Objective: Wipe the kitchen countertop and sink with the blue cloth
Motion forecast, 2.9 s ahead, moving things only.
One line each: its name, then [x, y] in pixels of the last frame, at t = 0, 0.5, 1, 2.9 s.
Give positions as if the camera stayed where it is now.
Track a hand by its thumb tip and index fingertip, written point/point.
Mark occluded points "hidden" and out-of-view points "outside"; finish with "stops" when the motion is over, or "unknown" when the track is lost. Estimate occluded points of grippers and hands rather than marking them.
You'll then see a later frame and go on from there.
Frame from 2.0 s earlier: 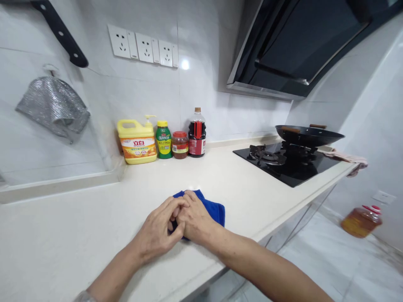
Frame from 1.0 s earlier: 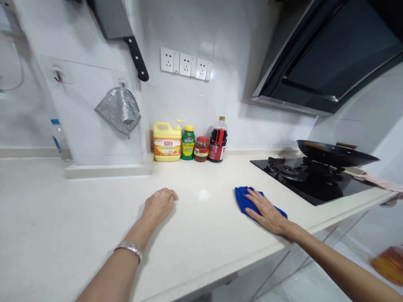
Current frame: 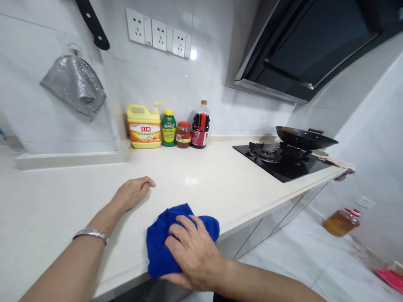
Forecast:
blue cloth: [176, 237] [258, 203] [250, 184] [147, 156]
left hand: [147, 183]/[153, 186] [147, 185]/[153, 187] [150, 187]/[158, 187] [160, 189]/[164, 194]
right hand: [162, 281]/[166, 242] [254, 221]/[250, 205] [243, 187]/[242, 178] [138, 152]/[140, 151]

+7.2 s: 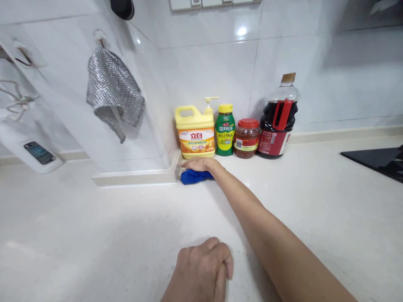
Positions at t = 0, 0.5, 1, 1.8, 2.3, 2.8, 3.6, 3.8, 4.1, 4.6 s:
blue cloth: hidden hidden [198, 175] [228, 209] outside outside [153, 238] [170, 262] outside outside
left hand: [212, 269]/[228, 278] [214, 269]/[227, 280] [213, 268]/[227, 279] [211, 259]/[224, 280] [189, 261]/[204, 265] [82, 261]/[105, 257] [92, 250]/[112, 237] [90, 263]/[112, 244] [92, 279]/[115, 248] [94, 286]/[115, 251]

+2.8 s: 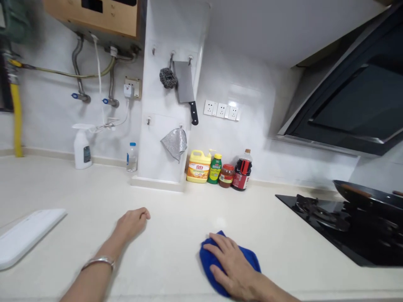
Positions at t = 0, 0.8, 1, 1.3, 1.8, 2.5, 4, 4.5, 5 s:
blue cloth: [227, 262] [170, 220] [181, 232] [199, 258] [251, 278] [198, 232] [204, 232] stops
left hand: [144, 215]/[149, 220] [145, 213]/[151, 212] [144, 219]/[151, 215] [144, 228]/[152, 218] [147, 229]/[154, 219] [175, 226]/[180, 223] [180, 213]/[181, 213] stops
right hand: [211, 272]/[204, 249] [154, 217]/[154, 211] [163, 232]/[162, 223] [179, 267]/[175, 250] [236, 286]/[224, 265] [185, 231]/[182, 222] outside unknown

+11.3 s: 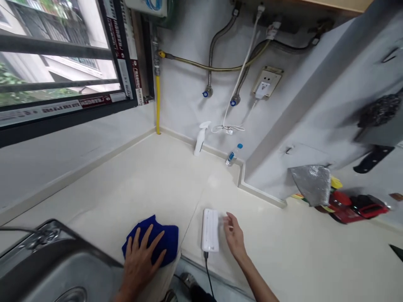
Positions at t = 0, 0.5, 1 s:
right hand: [224, 223]/[223, 214] [230, 227]/[226, 222] [230, 223]/[226, 217]

